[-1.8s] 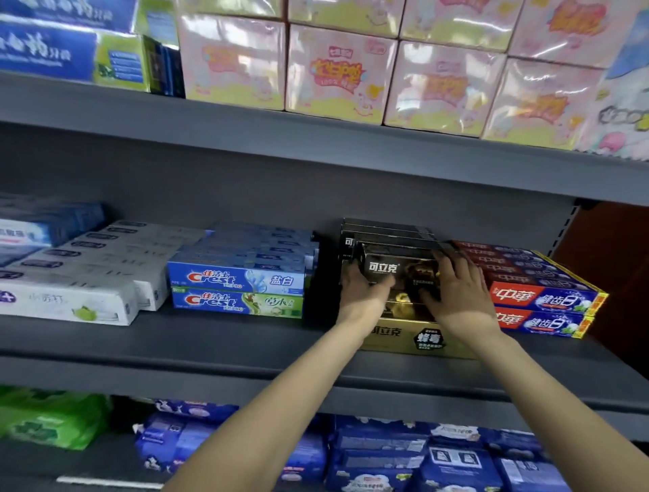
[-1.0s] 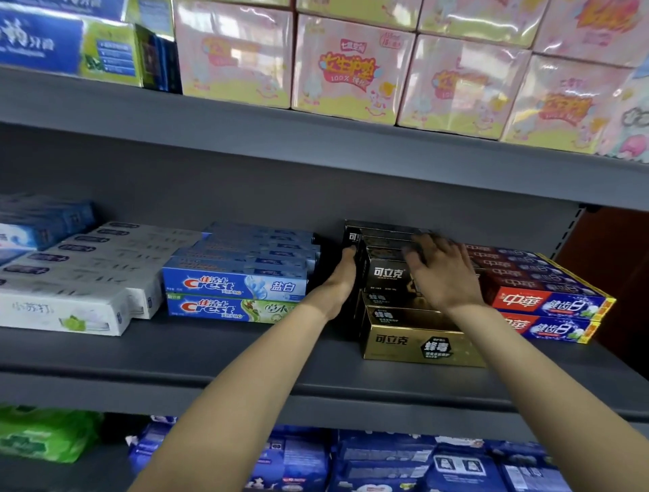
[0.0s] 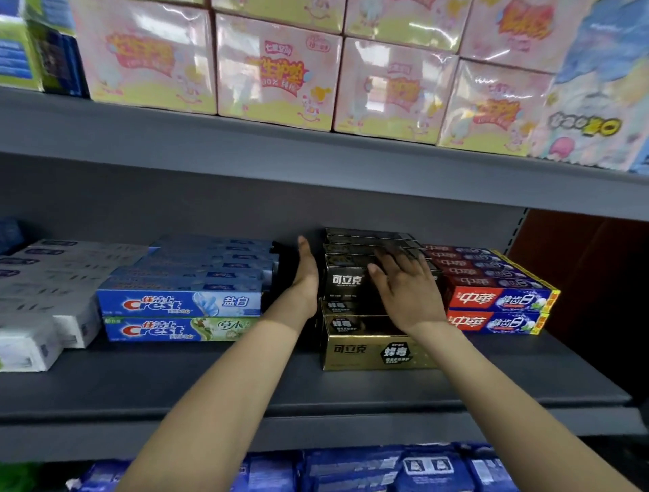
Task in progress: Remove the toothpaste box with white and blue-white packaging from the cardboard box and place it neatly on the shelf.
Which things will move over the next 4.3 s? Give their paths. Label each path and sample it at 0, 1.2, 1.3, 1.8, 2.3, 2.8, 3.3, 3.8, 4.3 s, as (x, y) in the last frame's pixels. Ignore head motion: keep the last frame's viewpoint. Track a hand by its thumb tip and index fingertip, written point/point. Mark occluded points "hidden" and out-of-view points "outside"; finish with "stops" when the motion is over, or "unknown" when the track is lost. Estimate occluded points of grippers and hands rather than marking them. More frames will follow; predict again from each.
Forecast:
stack of black and gold toothpaste boxes: (375, 299) (378, 296) (378, 296) (384, 297) (389, 296) stops
left hand: (307, 233)/(337, 265) (327, 222)/(336, 252) (327, 224)/(336, 248) (325, 264)/(345, 285) (322, 258)/(346, 283) (324, 256)/(347, 278) (313, 231)/(320, 261) (328, 235)/(349, 259) (347, 246)/(356, 254)
right hand: (370, 265)/(374, 251) (453, 266)/(448, 261) (440, 266)/(433, 255) (411, 275)/(412, 253) (410, 276)/(408, 254) (413, 268)/(410, 251) (402, 255)/(401, 244) (398, 259)/(395, 244) (421, 238)/(420, 233)

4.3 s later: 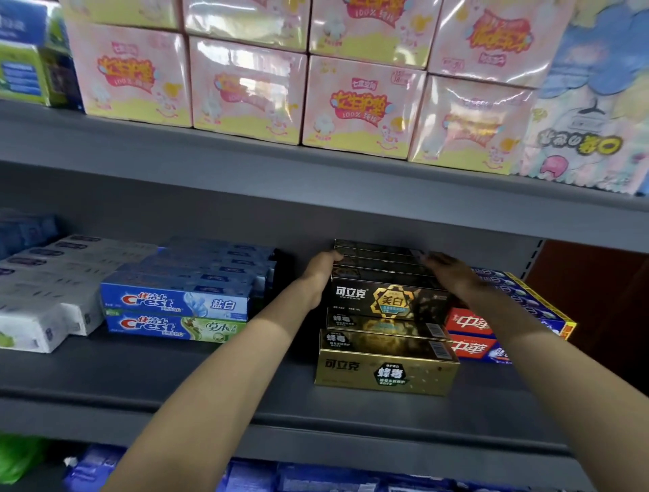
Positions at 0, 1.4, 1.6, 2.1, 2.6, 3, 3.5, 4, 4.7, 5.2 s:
stack of blue Crest toothpaste boxes: (187, 292) (187, 292) (187, 292) (187, 292) (187, 292) (188, 289) (197, 291) (205, 292) (240, 293) (255, 295)
left hand: (342, 258)/(349, 267) (327, 285)/(337, 303) (360, 295)/(329, 279) (367, 371)/(338, 273) (151, 260)/(162, 258) (139, 211)/(152, 229) (141, 202)/(168, 238) (144, 209)/(174, 245) (189, 230)/(219, 262) (222, 239)/(236, 267)
right hand: (418, 254)/(421, 249) (376, 367)/(399, 281) (378, 365)/(401, 282) (377, 367)/(399, 281) (224, 302)/(235, 263) (164, 321)/(196, 252) (183, 322)/(209, 253) (188, 324)/(213, 253) (224, 329)/(247, 261) (242, 280)/(261, 262)

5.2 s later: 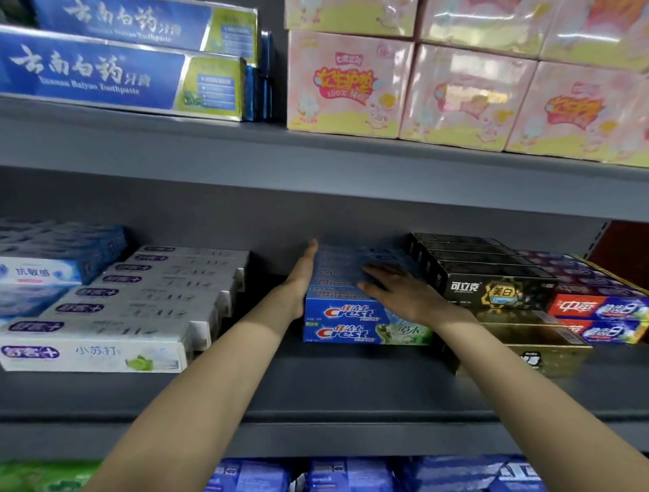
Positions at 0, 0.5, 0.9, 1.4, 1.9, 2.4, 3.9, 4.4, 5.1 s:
row of white toothpaste boxes: (137, 306) (137, 306) (137, 306) (137, 306) (137, 306) (137, 306) (137, 306) (160, 306) (179, 307)
left hand: (320, 242)/(337, 269) (321, 257)/(332, 274) (320, 256)/(332, 272) (321, 261)/(333, 277) (321, 267)/(336, 281) (350, 317)/(331, 263) (300, 294)/(300, 275) (128, 293)/(131, 274) (159, 285)/(150, 264)
right hand: (358, 283)/(361, 263) (367, 282)/(366, 263) (366, 282)/(369, 259) (363, 285)/(365, 261) (366, 320)/(379, 264) (381, 328)/(378, 267) (350, 321)/(338, 277) (189, 284)/(200, 267) (156, 289)/(184, 268)

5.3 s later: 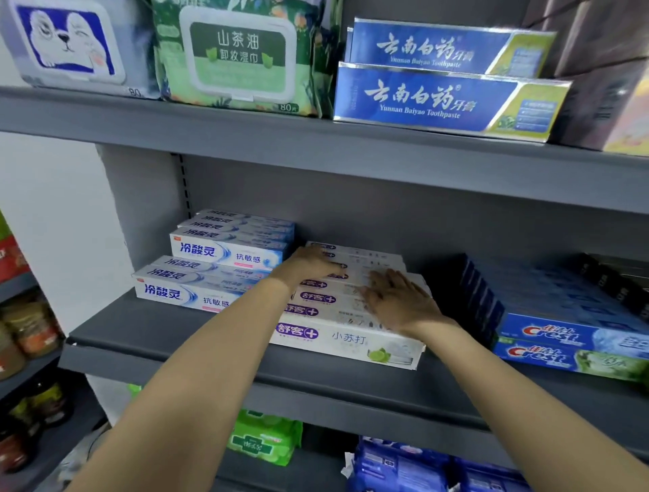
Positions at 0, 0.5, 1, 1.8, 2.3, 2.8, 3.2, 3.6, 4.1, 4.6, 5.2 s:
row of white toothpaste boxes: (350, 302) (372, 308) (376, 307) (414, 312) (419, 314) (422, 313) (422, 314) (422, 313) (421, 310) (428, 311) (428, 311)
stack of blue-white toothpaste boxes: (221, 259) (221, 259) (221, 259) (221, 259) (221, 259) (221, 259) (221, 259) (221, 259) (221, 259) (221, 259) (237, 262)
left hand: (349, 271)/(330, 259) (353, 263)/(316, 242) (346, 255)/(349, 261) (392, 248)/(385, 262) (366, 251)/(379, 259) (369, 270)/(392, 290) (352, 251)/(384, 270) (356, 259)/(379, 273) (375, 306)/(368, 284) (340, 314)/(338, 301) (192, 240)/(160, 237)
right hand: (362, 287)/(371, 268) (389, 291)/(392, 272) (385, 291)/(387, 280) (428, 298)/(415, 282) (432, 294)/(421, 292) (432, 316)/(422, 297) (429, 315)/(422, 295) (427, 320)/(422, 296) (415, 344)/(421, 300) (398, 335)/(388, 302) (229, 294)/(248, 238)

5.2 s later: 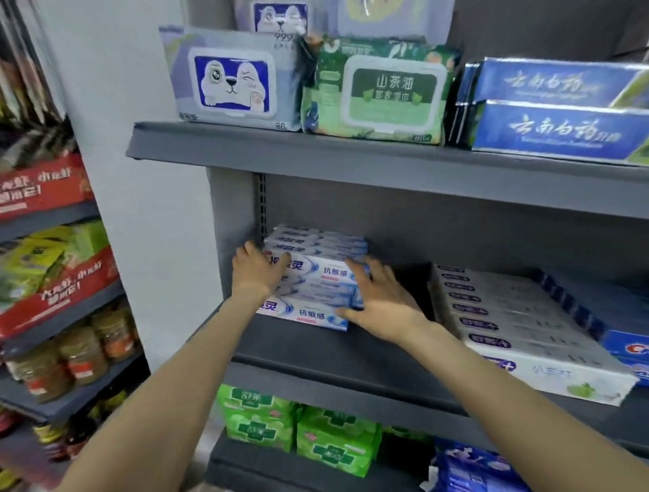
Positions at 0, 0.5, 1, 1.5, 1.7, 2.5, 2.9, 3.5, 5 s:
stack of blue-white toothpaste boxes: (312, 275) (304, 275) (305, 275) (320, 278) (341, 283) (384, 286) stops
left hand: (286, 254)/(252, 251) (295, 249)/(283, 249) (279, 230)/(279, 242) (293, 243)/(296, 255) (312, 247)/(316, 255) (349, 248)/(357, 259) (333, 232)/(358, 254) (334, 235)/(356, 255) (333, 259)/(353, 271)
right hand: (333, 307)/(345, 254) (317, 320)/(338, 250) (310, 314)/(334, 255) (330, 316)/(342, 245) (356, 320)/(365, 248) (387, 309)/(409, 255) (394, 284)/(412, 255) (401, 283)/(415, 256) (394, 327)/(422, 262)

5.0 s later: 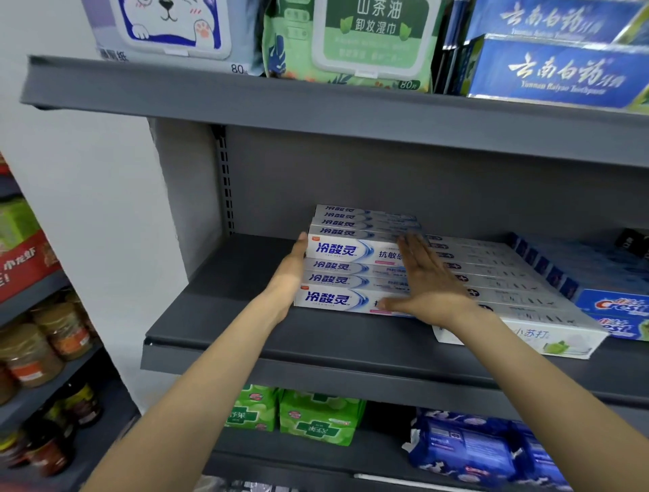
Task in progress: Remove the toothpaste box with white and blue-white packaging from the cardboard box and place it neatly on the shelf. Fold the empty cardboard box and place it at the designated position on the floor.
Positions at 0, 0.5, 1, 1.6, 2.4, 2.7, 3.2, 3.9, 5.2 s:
left hand: (307, 232)/(330, 243) (346, 282)/(341, 223) (352, 297)/(353, 230) (345, 252)/(326, 236) (308, 447)/(303, 431) outside outside unknown
right hand: (375, 299)/(402, 231) (373, 300)/(400, 231) (381, 304)/(398, 230) (380, 299)/(409, 230) (348, 470)/(329, 447) outside outside unknown

